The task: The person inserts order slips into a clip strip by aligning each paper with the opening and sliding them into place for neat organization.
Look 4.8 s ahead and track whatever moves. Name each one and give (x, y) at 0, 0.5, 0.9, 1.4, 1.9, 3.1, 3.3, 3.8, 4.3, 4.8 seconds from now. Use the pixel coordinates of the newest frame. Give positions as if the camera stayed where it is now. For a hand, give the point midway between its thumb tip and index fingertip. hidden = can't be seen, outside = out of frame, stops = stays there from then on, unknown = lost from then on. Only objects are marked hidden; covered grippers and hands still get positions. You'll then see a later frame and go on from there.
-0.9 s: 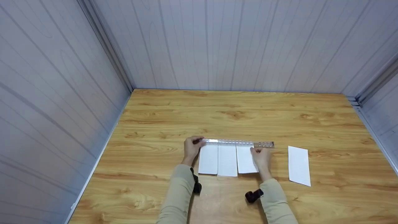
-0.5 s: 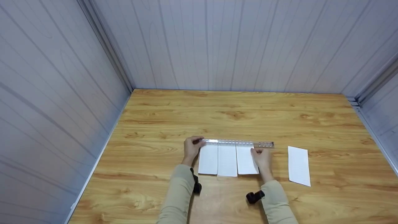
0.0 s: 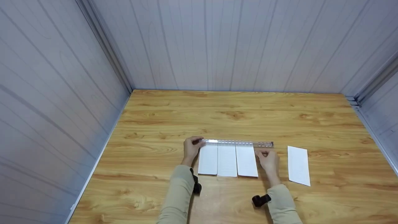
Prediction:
right hand: (256, 151) (269, 152) (281, 155) (293, 156) (299, 158) (300, 160) (301, 160) stops

